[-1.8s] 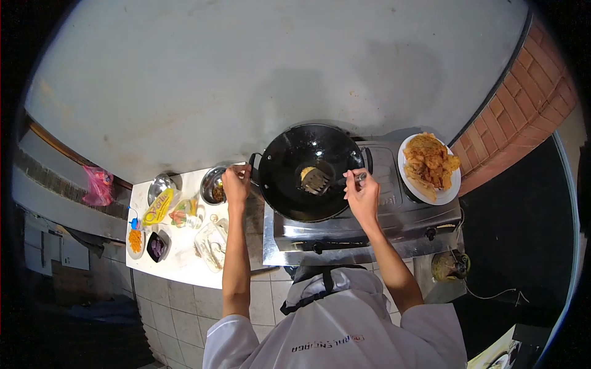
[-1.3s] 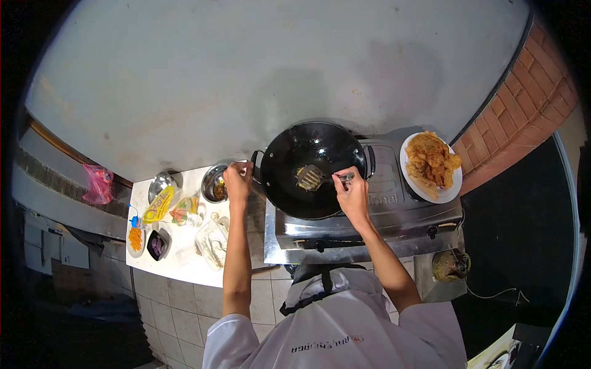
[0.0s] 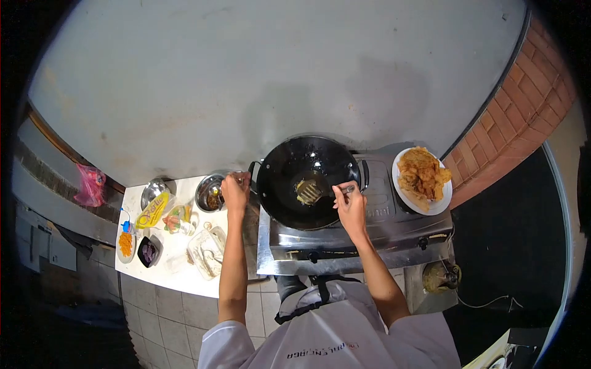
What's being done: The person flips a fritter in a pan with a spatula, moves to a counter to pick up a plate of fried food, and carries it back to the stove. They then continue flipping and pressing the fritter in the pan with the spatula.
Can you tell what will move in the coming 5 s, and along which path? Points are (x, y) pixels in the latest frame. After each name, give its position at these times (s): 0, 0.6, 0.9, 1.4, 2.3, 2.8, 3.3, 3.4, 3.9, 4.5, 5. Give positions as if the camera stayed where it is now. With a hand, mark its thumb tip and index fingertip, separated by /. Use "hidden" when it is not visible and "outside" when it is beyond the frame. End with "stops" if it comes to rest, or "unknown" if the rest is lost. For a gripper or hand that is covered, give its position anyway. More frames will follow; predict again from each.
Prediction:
right hand: (336, 187)/(340, 189) (344, 185)/(345, 188) (340, 184)/(343, 185) (337, 178)/(341, 179) (338, 175)/(341, 177) (337, 177)/(340, 178) (336, 176)/(340, 178) (335, 177)/(339, 178) (334, 177)/(337, 178) (331, 178)/(335, 180) (344, 176)/(346, 179)

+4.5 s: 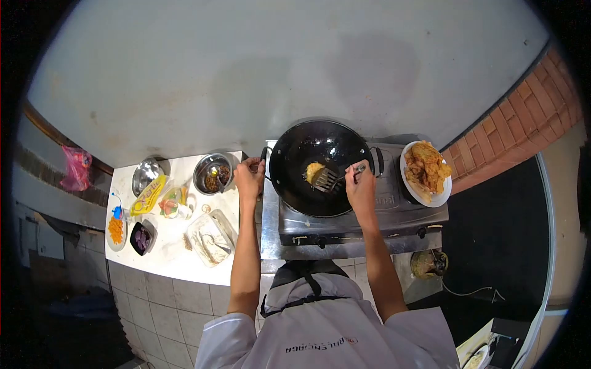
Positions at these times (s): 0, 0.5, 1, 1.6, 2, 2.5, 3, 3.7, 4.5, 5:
right hand: (351, 168)/(354, 169) (367, 167)/(367, 170) (355, 171)/(356, 174) (349, 180)/(351, 184) (350, 181)/(352, 185) (350, 182)/(353, 186) (349, 182)/(352, 185) (346, 184)/(348, 186) (353, 181)/(349, 183) (344, 179)/(344, 187)

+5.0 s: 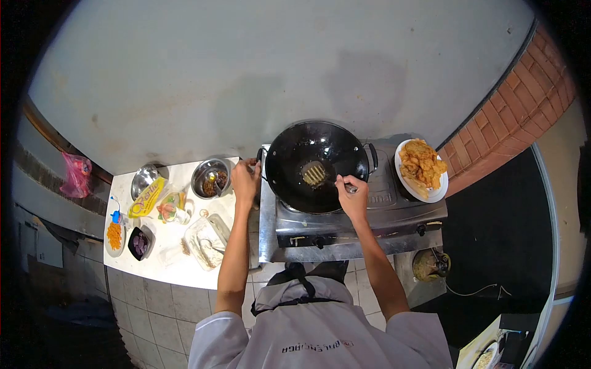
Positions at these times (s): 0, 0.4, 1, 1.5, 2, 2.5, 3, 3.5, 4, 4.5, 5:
slotted spatula: (329, 180) (327, 179) (327, 180) (327, 179) (327, 178) (327, 179) (327, 178) (334, 165) (337, 183) (330, 181) (329, 180)
right hand: (339, 175)/(340, 184) (338, 174)/(338, 184) (338, 174)/(337, 185) (337, 174)/(339, 184) (337, 173)/(340, 184) (338, 172)/(340, 184) (338, 171)/(340, 182) (353, 160)/(345, 167) (354, 176)/(348, 183) (342, 173)/(341, 183) (341, 173)/(340, 182)

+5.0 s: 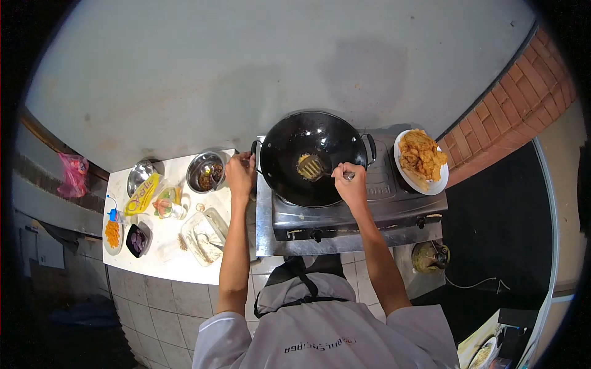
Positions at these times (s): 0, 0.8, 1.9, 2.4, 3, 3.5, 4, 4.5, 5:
slotted spatula: (326, 173) (352, 148) (325, 149) (337, 147) (330, 168) (326, 168) (327, 166) (333, 169) (357, 148)
small golden fritter: (308, 166) (308, 166) (304, 157) (320, 163) stops
thin metal utensil: (254, 169) (252, 172) (245, 172) (231, 176) (249, 174) stops
left hand: (252, 155)/(248, 154) (251, 156)/(247, 155) (248, 156)/(242, 157) (235, 161)/(231, 161) (250, 157)/(244, 157) (251, 157)/(245, 155) (251, 157)/(246, 156) stops
right hand: (338, 165)/(337, 174) (359, 139)/(363, 147) (323, 132)/(334, 141) (344, 130)/(347, 140) (343, 160)/(339, 171) (335, 160)/(341, 169) (334, 161)/(339, 165) (341, 163)/(349, 171) (358, 136)/(368, 144)

